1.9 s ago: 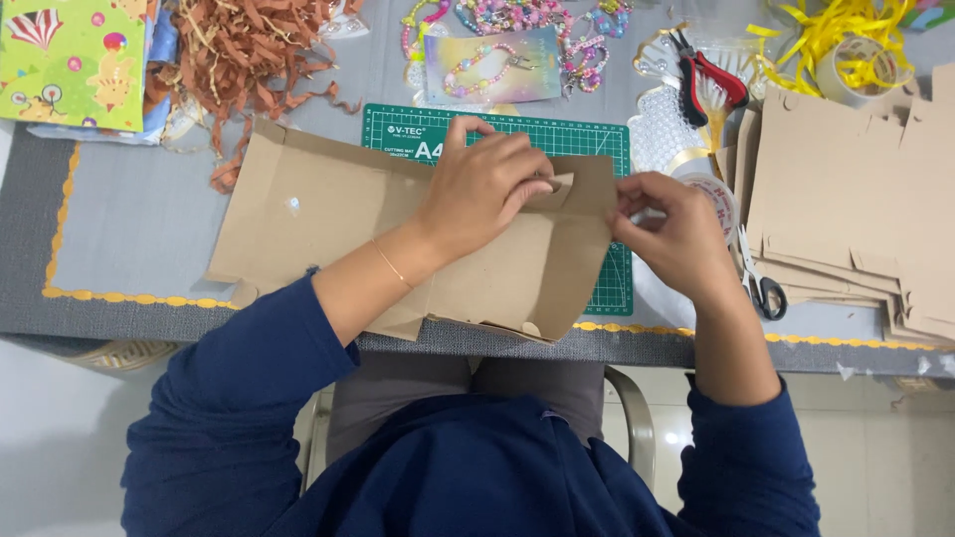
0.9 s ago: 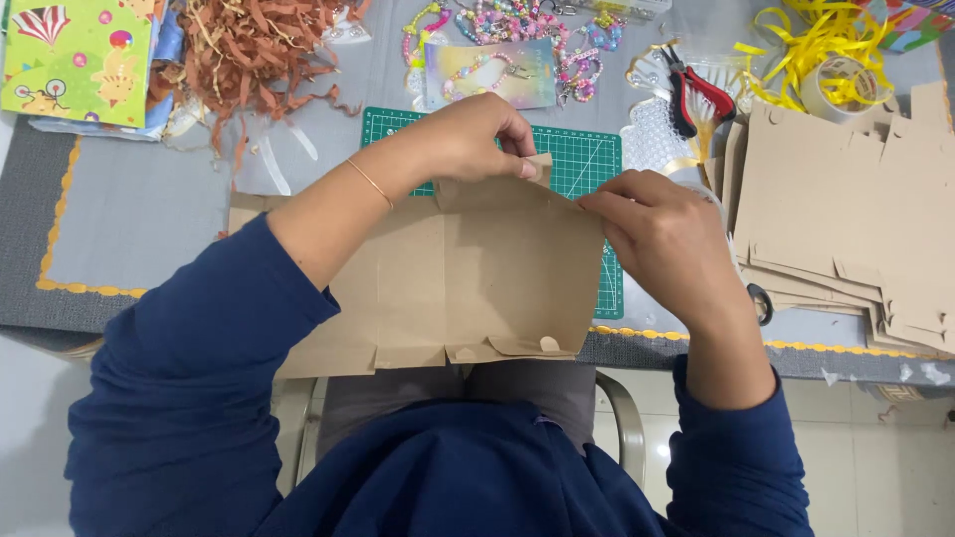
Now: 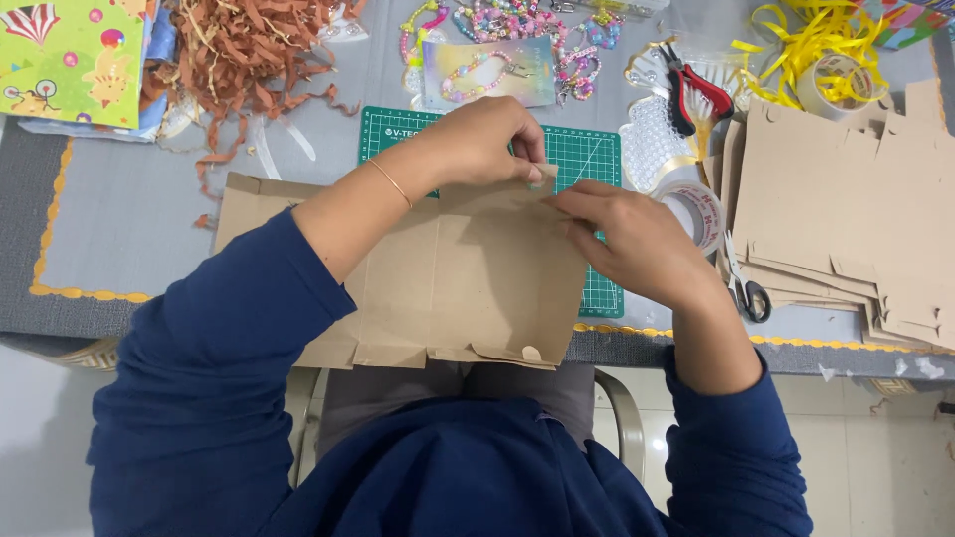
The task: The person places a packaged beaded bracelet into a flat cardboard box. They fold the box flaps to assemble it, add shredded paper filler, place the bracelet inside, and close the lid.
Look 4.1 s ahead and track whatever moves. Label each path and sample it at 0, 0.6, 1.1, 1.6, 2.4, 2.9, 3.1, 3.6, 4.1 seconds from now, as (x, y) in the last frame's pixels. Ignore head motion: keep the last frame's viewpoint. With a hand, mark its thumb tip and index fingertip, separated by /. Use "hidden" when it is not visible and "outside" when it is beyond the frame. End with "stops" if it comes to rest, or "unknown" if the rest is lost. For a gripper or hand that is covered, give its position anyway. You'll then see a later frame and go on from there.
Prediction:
left hand: (539, 176)/(535, 177) (549, 190)/(548, 194) (546, 197)/(546, 204) (547, 196)/(545, 207) (549, 203)/(540, 211) (548, 202)/(543, 214) (547, 201)/(542, 212) (547, 196)/(547, 201) (542, 196)/(535, 204)
right hand: (572, 226)/(545, 211) (570, 218)/(560, 212) (573, 212)/(565, 210) (572, 206)/(560, 203) (566, 212)/(558, 209) (561, 215)/(560, 210) stops

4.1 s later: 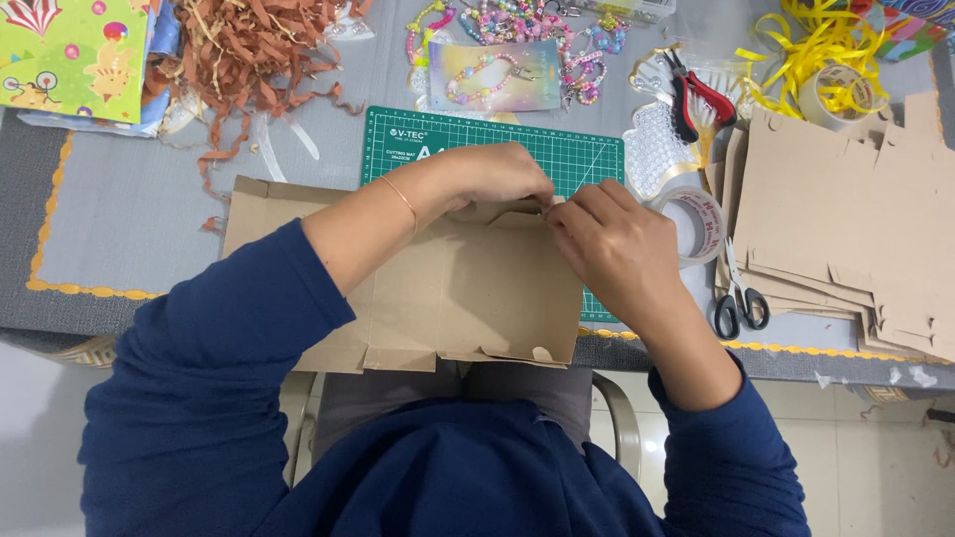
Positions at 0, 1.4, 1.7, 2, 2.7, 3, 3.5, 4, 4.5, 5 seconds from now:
brown cardboard box: (406, 279) (406, 280) (411, 275) (414, 277) (409, 268) (411, 269) (427, 260) (474, 257) (495, 247) (504, 239)
left hand: (547, 201)/(539, 209) (528, 209)/(541, 204) (483, 210)/(503, 180) (410, 241)/(420, 188) (391, 355)/(386, 344) (353, 358)/(359, 338) (407, 327)/(399, 328) (476, 324)/(477, 340) (485, 299)/(490, 313) (529, 302)/(522, 304)
right hand: (563, 220)/(561, 220) (559, 218)/(562, 218) (561, 212)/(558, 203) (561, 210)/(553, 199) (480, 353)/(483, 343) (490, 340)/(493, 341) (512, 352)/(505, 355) (496, 353)/(492, 357) (519, 344)/(513, 351) (521, 346)/(517, 354)

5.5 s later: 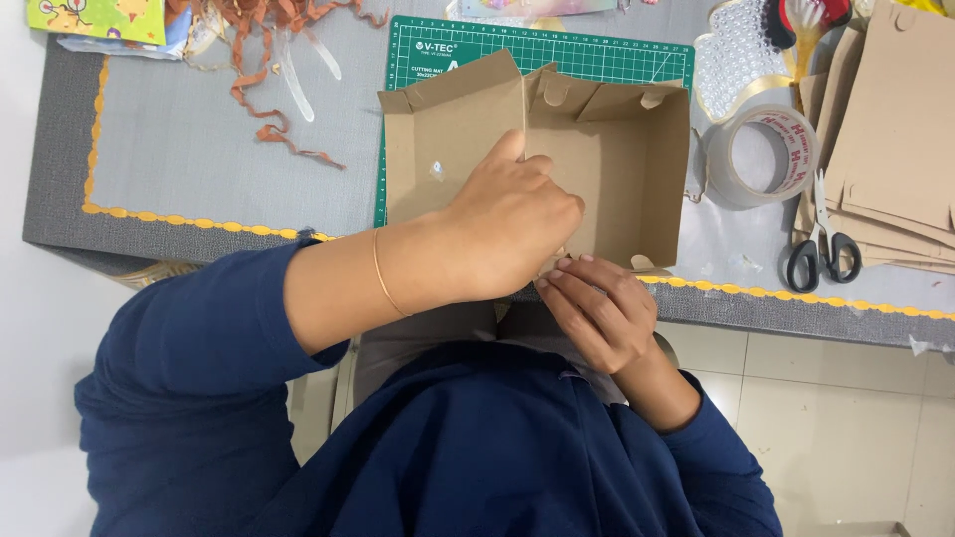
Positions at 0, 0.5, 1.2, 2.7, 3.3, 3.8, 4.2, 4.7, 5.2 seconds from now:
brown cardboard box: (537, 164) (536, 165) (525, 173) (478, 191) (497, 180) (505, 171) (497, 177) (491, 175) (490, 173)
left hand: (554, 246)/(543, 235) (554, 247)/(553, 232) (531, 291)/(538, 253) (383, 183)/(416, 146) (483, 271)/(500, 254) (440, 265)/(458, 275) (490, 285)/(498, 294) stops
right hand: (543, 279)/(542, 289) (546, 278)/(542, 282) (561, 259)/(568, 260) (558, 261)/(561, 244) (537, 271)/(531, 280) (564, 253)/(558, 251) (516, 256)/(508, 262) (506, 254)/(498, 259) (505, 256)/(501, 263)

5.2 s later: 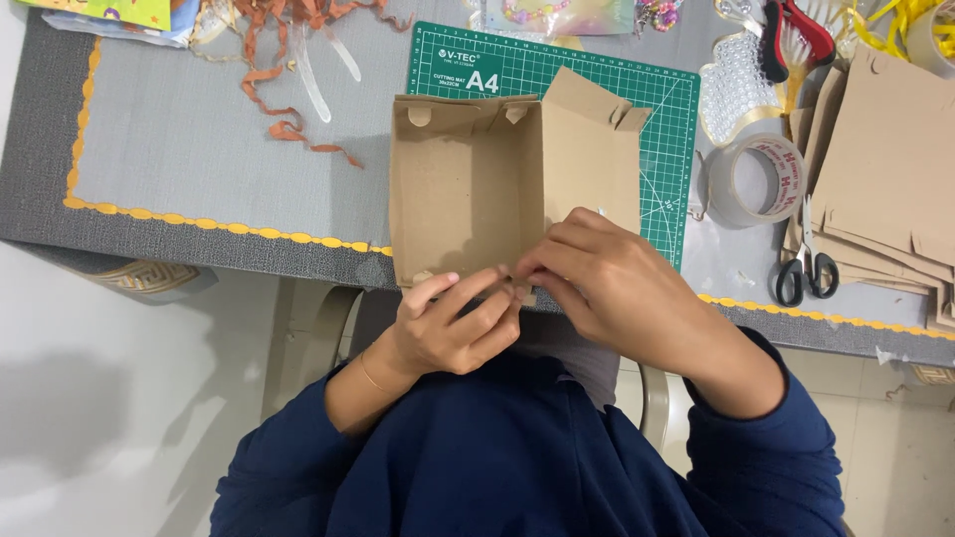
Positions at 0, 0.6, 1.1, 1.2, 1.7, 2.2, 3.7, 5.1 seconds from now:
brown cardboard box: (518, 186) (516, 185) (516, 185) (515, 185) (552, 164) (569, 156) (621, 114) (630, 106)
left hand: (517, 299)/(513, 306) (515, 294)/(528, 282) (505, 278)/(508, 277) (511, 283)/(515, 280) (440, 234)/(456, 188) (495, 268)/(498, 192) (478, 124)/(485, 108) (509, 195)/(504, 166)
right hand: (531, 268)/(526, 275) (542, 266)/(528, 270) (535, 270)/(537, 267) (539, 277)/(536, 276) (658, 211)/(640, 184) (640, 227)/(646, 168) (520, 178)/(530, 129) (522, 189)/(520, 205)

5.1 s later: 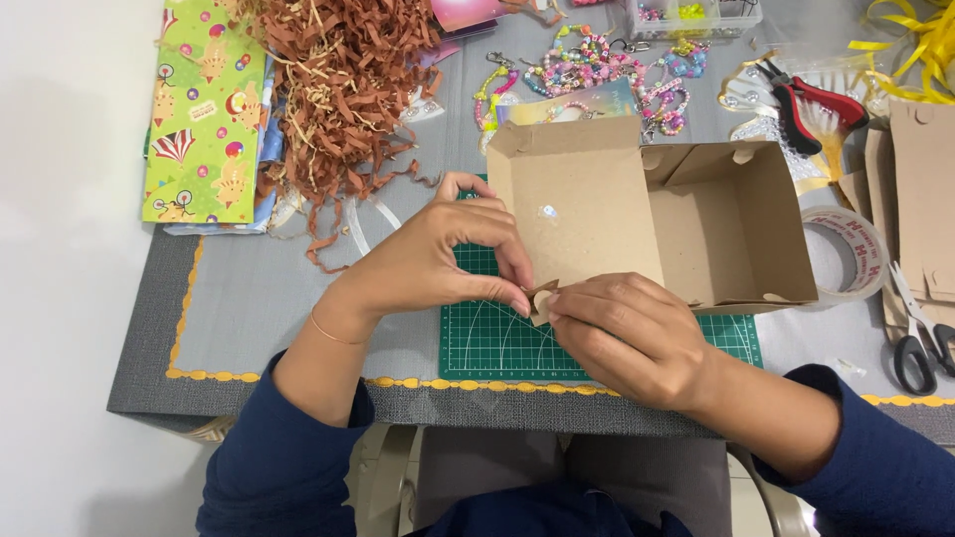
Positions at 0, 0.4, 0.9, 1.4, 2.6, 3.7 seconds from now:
brown cardboard box: (646, 221) (648, 221) (645, 218) (590, 285) (664, 331) (670, 327)
left hand: (542, 322)/(532, 294) (539, 321)/(536, 290) (540, 330)/(538, 302) (481, 332)/(487, 308) outside outside
right hand: (554, 314)/(555, 330) (554, 314)/(557, 331) (555, 298)/(553, 309) (624, 420)/(605, 432) outside/(728, 516) (720, 526)/(710, 532)

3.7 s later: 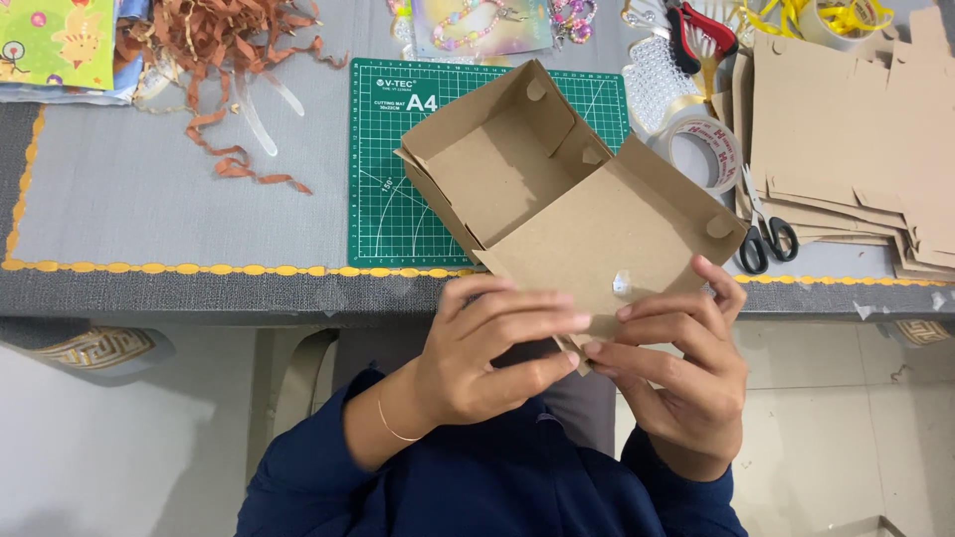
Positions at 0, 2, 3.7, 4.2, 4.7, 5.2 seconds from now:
brown cardboard box: (569, 212) (556, 171) stops
handful of brown shredded paper: hidden hidden hidden hidden outside (557, 185)
right hand: (599, 347)/(590, 356) (503, 90)/(486, 9) unknown

